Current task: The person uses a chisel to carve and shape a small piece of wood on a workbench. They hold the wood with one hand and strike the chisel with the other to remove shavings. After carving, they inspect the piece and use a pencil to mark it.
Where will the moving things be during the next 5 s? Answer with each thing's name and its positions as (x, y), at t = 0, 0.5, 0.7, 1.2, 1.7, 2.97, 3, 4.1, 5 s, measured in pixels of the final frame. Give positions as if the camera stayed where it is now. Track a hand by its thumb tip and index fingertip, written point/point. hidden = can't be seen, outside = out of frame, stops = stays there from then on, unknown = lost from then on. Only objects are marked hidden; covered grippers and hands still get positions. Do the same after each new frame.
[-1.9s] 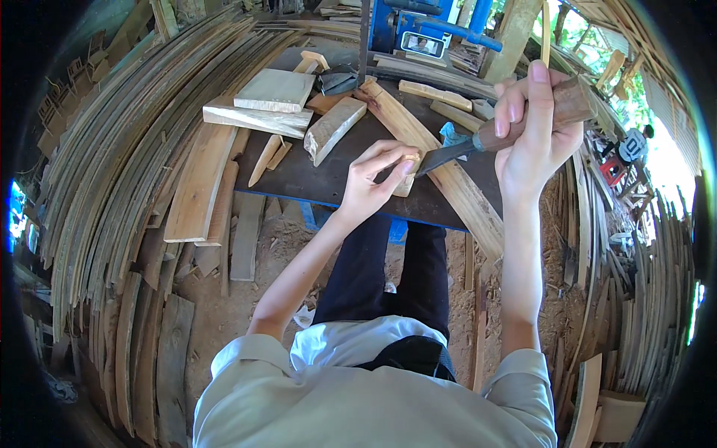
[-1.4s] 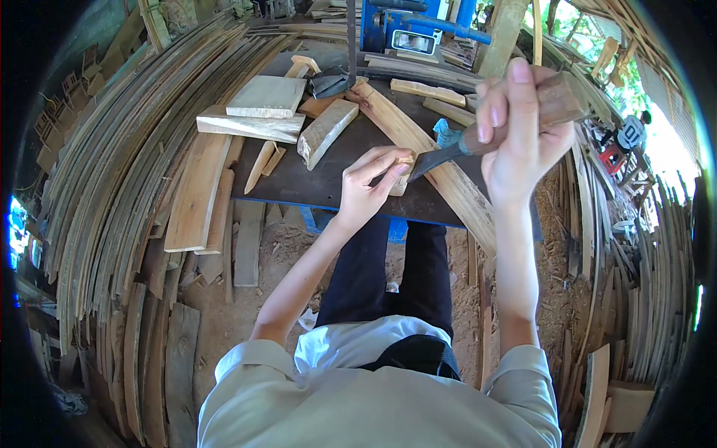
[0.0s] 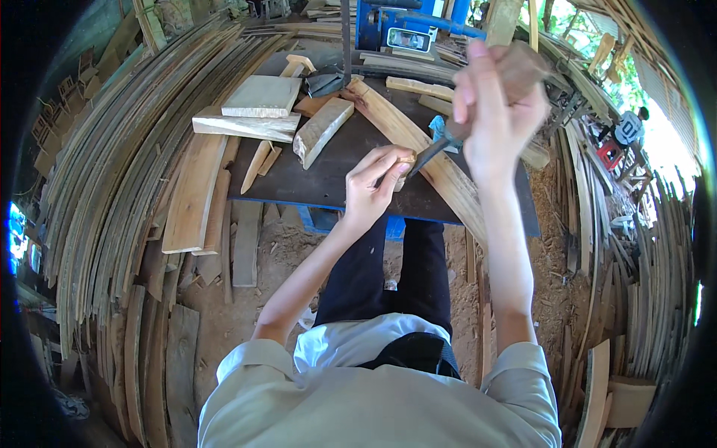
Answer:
wooden-handled chisel: (465, 123) (471, 122) (462, 125) (468, 127) (470, 127) (438, 133) (440, 131) (467, 141) (460, 119)
small carved wood stick: (403, 174) (408, 172) (405, 172) (414, 162) (415, 165) (406, 174) (408, 171) (397, 170) (398, 173)
right hand: (478, 49)/(482, 61) (495, 49)/(496, 71) (471, 56)/(477, 66) (494, 57)/(491, 72) (485, 60)/(489, 75) (445, 74)/(448, 76) (441, 78)/(444, 81) (489, 76)/(490, 92) (459, 40)/(463, 51)

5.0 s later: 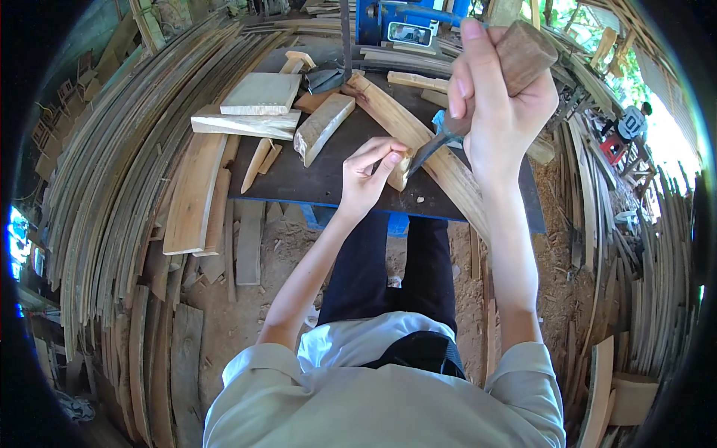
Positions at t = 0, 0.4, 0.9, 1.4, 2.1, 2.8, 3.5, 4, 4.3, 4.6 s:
wooden-handled chisel: (465, 114) (456, 110) (461, 101) (461, 100) (456, 104) (461, 102) (440, 101) (408, 96) (393, 87) (327, 84)
small carved wood stick: (400, 169) (399, 169) (400, 169) (400, 171) (400, 171) (405, 161) (432, 154) (420, 152) (419, 151) (420, 163)
left hand: (398, 154)/(403, 147) (396, 155)/(402, 147) (397, 156)/(402, 149) (397, 157)/(403, 149) (397, 157)/(403, 149) (425, 171)/(418, 133) (431, 138)/(434, 159) (408, 121)/(414, 159) (402, 105)/(414, 117) (346, 94)/(361, 103)
right hand: (462, 31)/(467, 42) (449, 17)/(458, 35) (453, 1)/(460, 31) outside/(459, 22) (452, 20)/(455, 29) (464, 20)/(467, 34) (486, 77)/(453, 57) (428, 131)/(410, 120) (416, 149)/(413, 129) (437, 149)/(429, 143)

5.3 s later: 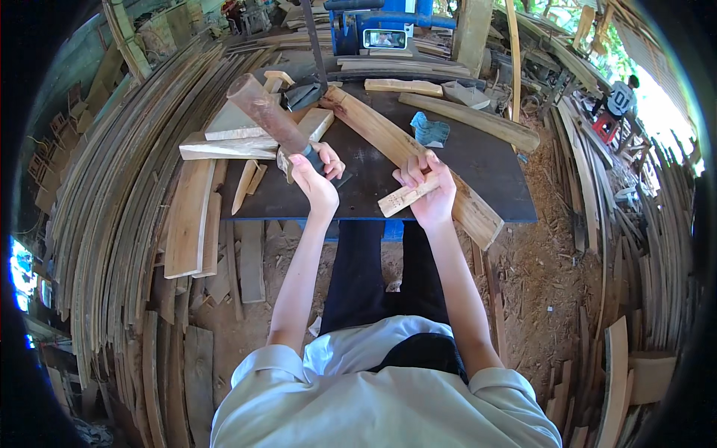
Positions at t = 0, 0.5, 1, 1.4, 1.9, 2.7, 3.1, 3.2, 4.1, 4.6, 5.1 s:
wooden-handled chisel: (296, 141) (295, 134) (294, 137) (295, 137) (296, 136) (300, 135) (295, 143) (293, 141) (288, 98) (201, 157) (180, 198)
small carved wood stick: (409, 195) (412, 200) (408, 181) (390, 180) (368, 169) (370, 161) (374, 159) (375, 153) (378, 154) (384, 138) (435, 116)
left hand: (284, 158)/(323, 160) (282, 146)/(321, 155) (286, 150)/(323, 155) (285, 150)/(323, 156) (289, 151)/(326, 154) (294, 150)/(328, 157) (289, 155)/(322, 156) (287, 154)/(322, 155) (292, 115)/(295, 119) (207, 164)/(201, 171) (189, 198)/(179, 209)
right hand: (433, 158)/(431, 172) (454, 151)/(436, 173) (450, 155)/(434, 160) (401, 150)/(405, 149) (348, 153)/(360, 145) (358, 159)/(360, 147) (365, 152)/(365, 137) (370, 145)/(369, 130) (378, 130)/(380, 128) (393, 109)/(395, 112) (466, 105)/(463, 113)

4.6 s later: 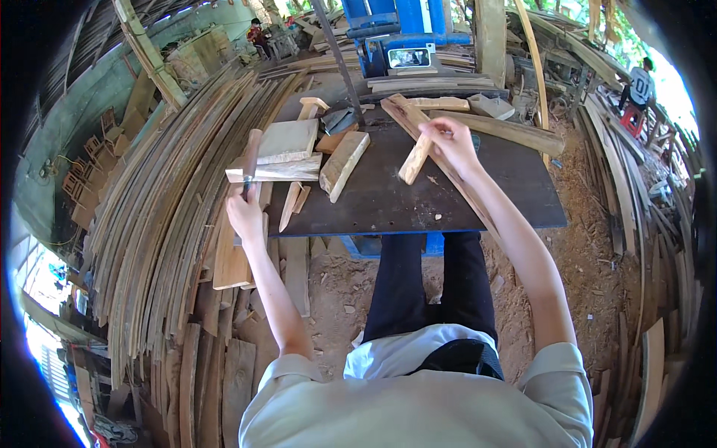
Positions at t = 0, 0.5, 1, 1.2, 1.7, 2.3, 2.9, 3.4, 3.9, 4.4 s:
wooden-handled chisel: (248, 179) (228, 216) (232, 221) (235, 222) (241, 221) stops
small carved wood stick: (418, 156) (464, 130) (470, 138) (466, 138) (462, 140) (470, 144) stops
long reddish-streaked plank: (445, 159) (445, 159) (445, 159) (445, 159) (445, 159) (449, 153) (440, 147) (440, 151) (435, 145) (428, 138)
left hand: (253, 186)/(248, 192) (237, 217)/(227, 227) (233, 225)/(231, 230) (240, 222)/(235, 233) (254, 215)/(232, 223) (300, 218)/(300, 207) (339, 204)/(340, 196) (354, 198)/(326, 178) (354, 200)/(337, 184) (361, 204)/(346, 190)
right hand: (424, 128)/(426, 130) (492, 117)/(491, 125) (495, 122)/(497, 130) (486, 129)/(495, 132) (477, 132)/(485, 125) (466, 197)/(471, 157) (487, 185)/(477, 148) (488, 185)/(479, 149) (464, 146)/(454, 123) (369, 125)/(359, 114)

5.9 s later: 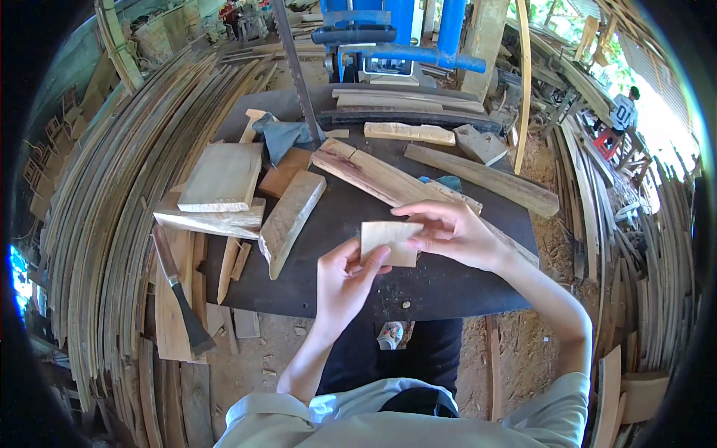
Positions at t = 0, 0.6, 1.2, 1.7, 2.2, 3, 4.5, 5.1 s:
brown sandpaper square: (390, 243) (389, 251) (394, 271) (399, 292) (408, 266) (419, 233) hidden hidden
left hand: (386, 251)/(385, 240) (382, 266)/(382, 250) (378, 296)/(374, 272) (362, 305)/(350, 304) (377, 315)/(363, 290) (321, 359)/(316, 352) (329, 329)/(322, 324) (317, 327)/(318, 327)
right hand: (411, 243)/(397, 223) (415, 259)/(413, 251) (420, 260)/(408, 248) (416, 281)/(388, 273) (437, 267)/(422, 255) (424, 235)/(416, 216) (276, 272)/(246, 247) (274, 280)/(243, 259)

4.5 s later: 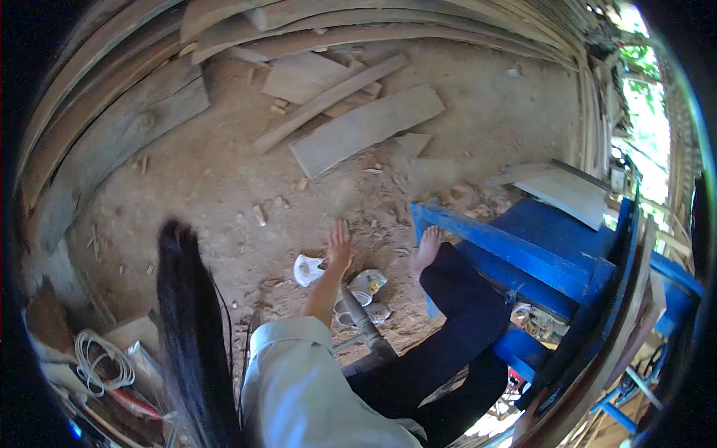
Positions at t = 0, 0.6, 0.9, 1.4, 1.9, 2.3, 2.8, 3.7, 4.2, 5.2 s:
small pale sandpaper scrap: hidden hidden hidden hidden hidden (557, 421) (536, 399) (521, 411) stops
left hand: (351, 248)/(349, 233) (348, 234)/(348, 234) (363, 245)/(363, 242) (173, 126)/(174, 125) unknown
right hand: (538, 379)/(569, 364) (531, 378)/(562, 366) (522, 372)/(553, 359) (505, 436)/(526, 428) (513, 431)/(524, 426) (530, 410)/(539, 405) (528, 393)/(541, 389) (576, 340)/(580, 334) (559, 361)/(563, 356) (569, 340)/(569, 338)

